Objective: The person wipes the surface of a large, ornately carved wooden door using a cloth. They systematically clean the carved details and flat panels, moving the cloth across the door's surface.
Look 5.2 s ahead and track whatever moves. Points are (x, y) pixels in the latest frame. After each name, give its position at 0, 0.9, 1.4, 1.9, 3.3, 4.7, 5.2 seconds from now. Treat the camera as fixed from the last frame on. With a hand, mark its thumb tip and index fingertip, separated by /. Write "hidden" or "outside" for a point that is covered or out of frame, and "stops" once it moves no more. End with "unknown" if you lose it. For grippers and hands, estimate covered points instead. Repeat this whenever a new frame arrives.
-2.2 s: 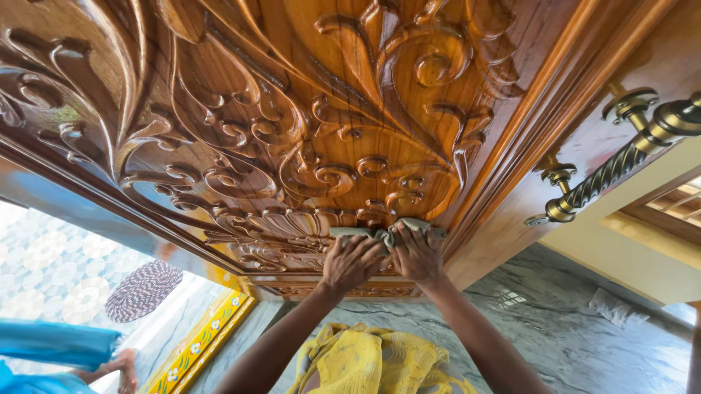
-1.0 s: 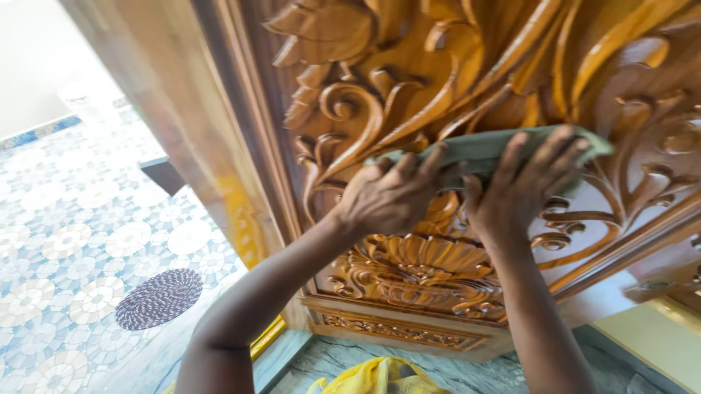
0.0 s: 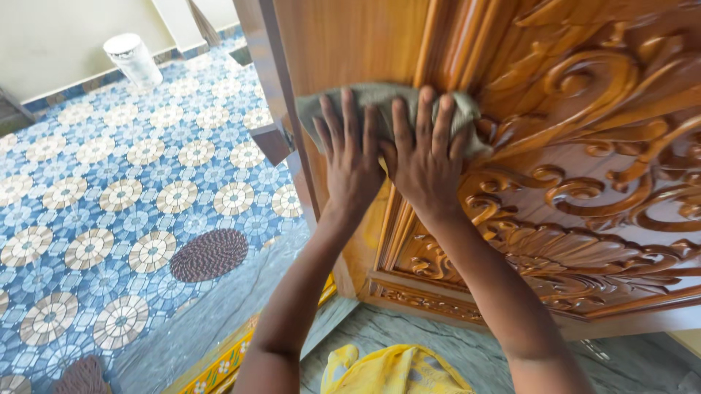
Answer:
grey-green cloth: (389, 118) (422, 202) (661, 42) (584, 136) outside hidden outside
left hand: (378, 137)/(368, 103) (426, 231)/(420, 199) (586, 104)/(630, 42) (548, 170)/(570, 129) unknown
right hand: (383, 140)/(400, 101) (443, 224)/(437, 200) (636, 79)/(692, 26) (566, 152)/(596, 119) unknown

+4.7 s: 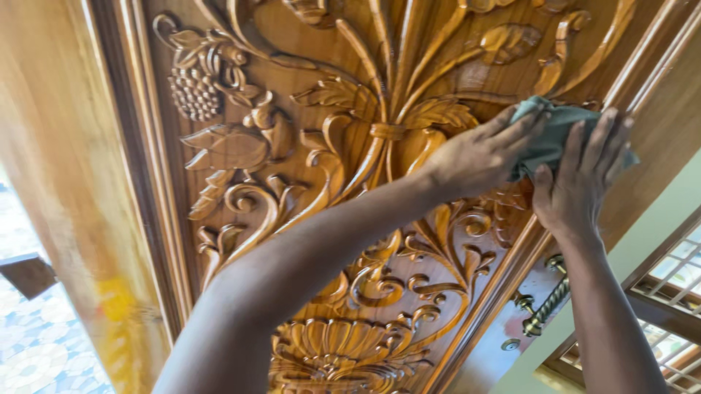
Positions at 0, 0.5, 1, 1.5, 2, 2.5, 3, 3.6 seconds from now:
grey-green cloth: (566, 137) (357, 116) (126, 78) (61, 101) (94, 240) (161, 357) (120, 193) (285, 194)
left hand: (494, 169)/(512, 146) (284, 149)/(289, 115) (44, 102)/(43, 60) (37, 113)/outside (80, 256)/(56, 228) (148, 366)/(135, 350) (147, 216)/(101, 172) (293, 227)/(282, 179)
right hand: (539, 165)/(579, 120) (333, 146)/(357, 89) (115, 118)/(104, 48) (42, 135)/(19, 71) (90, 271)/(74, 230) (170, 386)/(164, 355) (163, 230)/(127, 194) (302, 218)/(294, 180)

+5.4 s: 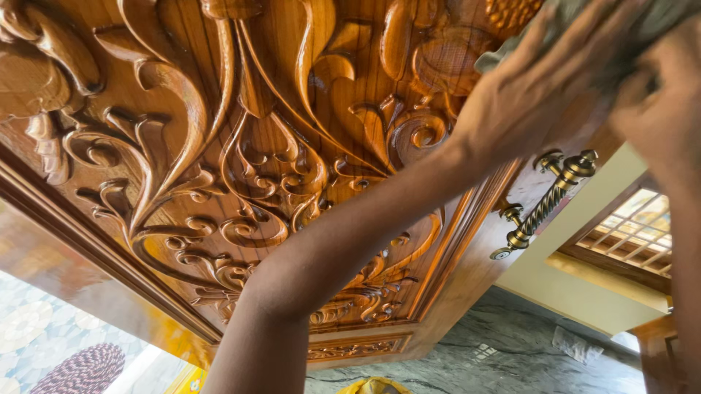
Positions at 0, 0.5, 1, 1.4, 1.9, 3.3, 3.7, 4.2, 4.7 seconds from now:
grey-green cloth: (608, 38) (611, 96) (456, 242) (451, 221) (344, 181) (258, 172) (183, 245) (153, 304) (185, 323)
left hand: (569, 107)/(603, 27) (523, 139)/(556, 88) (437, 280)/(447, 246) (408, 277)/(401, 241) (345, 218)/(333, 187) (258, 210)/(240, 175) (145, 271)/(144, 251) (126, 325)/(114, 307) (213, 337)/(172, 324)
right hand: (623, 102)/(633, 82) (573, 86)/(636, 40) (447, 246)/(482, 214) (447, 212)/(457, 215) (347, 182)/(350, 144) (283, 208)/(295, 166) (184, 272)/(176, 236) (167, 324)/(133, 310) (243, 311)/(201, 323)

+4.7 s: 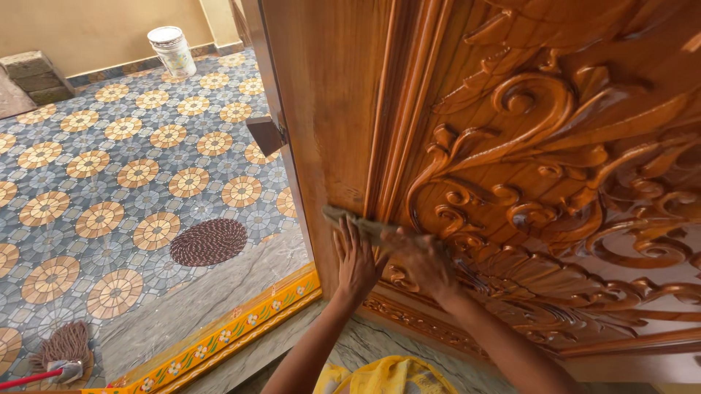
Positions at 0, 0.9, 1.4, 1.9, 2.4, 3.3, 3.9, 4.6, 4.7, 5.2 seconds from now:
grey-green cloth: (370, 227) (432, 260) (534, 226) (500, 277) (561, 275) (581, 310) outside (547, 314) (543, 309) (505, 249)
left hand: (390, 252)/(362, 222) (430, 285)/(437, 262) (518, 244)/(532, 213) (484, 299)/(511, 275) (549, 280)/(581, 264) (558, 323)/(601, 317) outside (517, 320)/(556, 321) (506, 312)/(544, 313) (459, 252)/(496, 245)
right hand: (417, 244)/(385, 234) (450, 289)/(448, 275) (567, 247)/(575, 244) (503, 298)/(502, 292) (555, 292)/(570, 284) (569, 334)/(590, 325) outside (538, 340)/(557, 325) (531, 331)/(546, 314) (490, 280)/(507, 254)

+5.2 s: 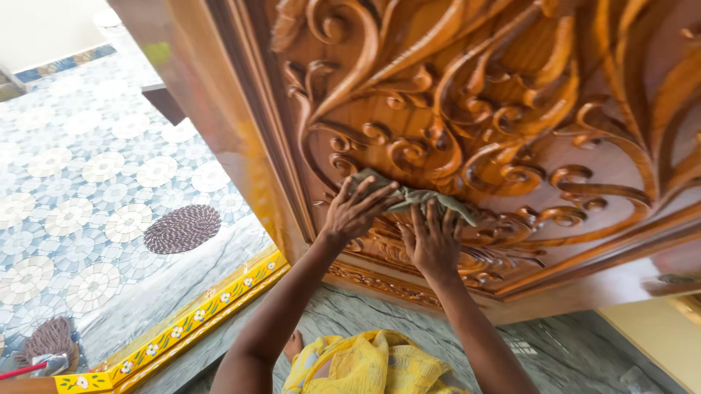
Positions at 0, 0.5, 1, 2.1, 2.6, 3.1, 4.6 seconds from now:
grey-green cloth: (412, 198) (279, 156) (287, 216) (392, 227) (429, 249) (476, 201) (194, 67)
left hand: (373, 207)/(400, 194) (254, 168)/(264, 151) (291, 234)/(269, 212) (374, 242)/(382, 220) (413, 271)/(423, 255) (445, 222)/(453, 194) (188, 82)/(153, 42)
right hand: (402, 229)/(415, 202) (287, 193)/(292, 165) (297, 241)/(286, 221) (402, 249)/(411, 232) (425, 268)/(435, 254) (461, 219)/(488, 200) (221, 106)/(184, 60)

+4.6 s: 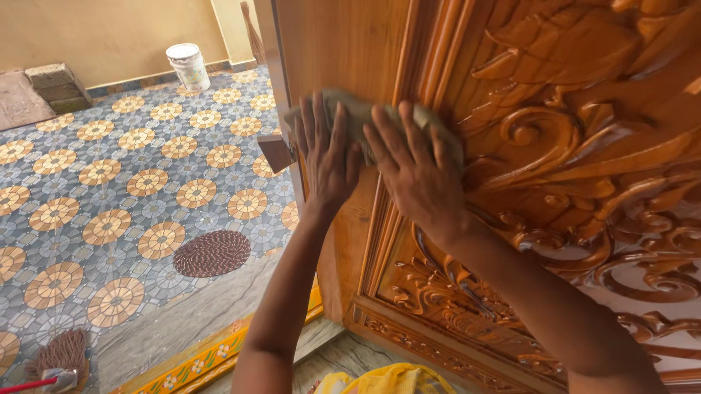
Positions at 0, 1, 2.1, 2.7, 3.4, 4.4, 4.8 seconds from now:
grey-green cloth: (370, 129) (402, 305) (454, 311) (429, 263) (370, 68) (412, 135) (513, 42)
left hand: (355, 140)/(339, 103) (349, 247)/(369, 250) (416, 295)/(423, 309) (353, 226)/(342, 226) (366, 102)/(342, 54) (407, 164)/(387, 121) (504, 90)/(493, 21)
right hand: (382, 167)/(368, 124) (446, 269)/(439, 267) (507, 310)/(497, 304) (517, 274)/(517, 278) (369, 133)/(382, 79) (413, 166)/(420, 131) (510, 94)/(525, 33)

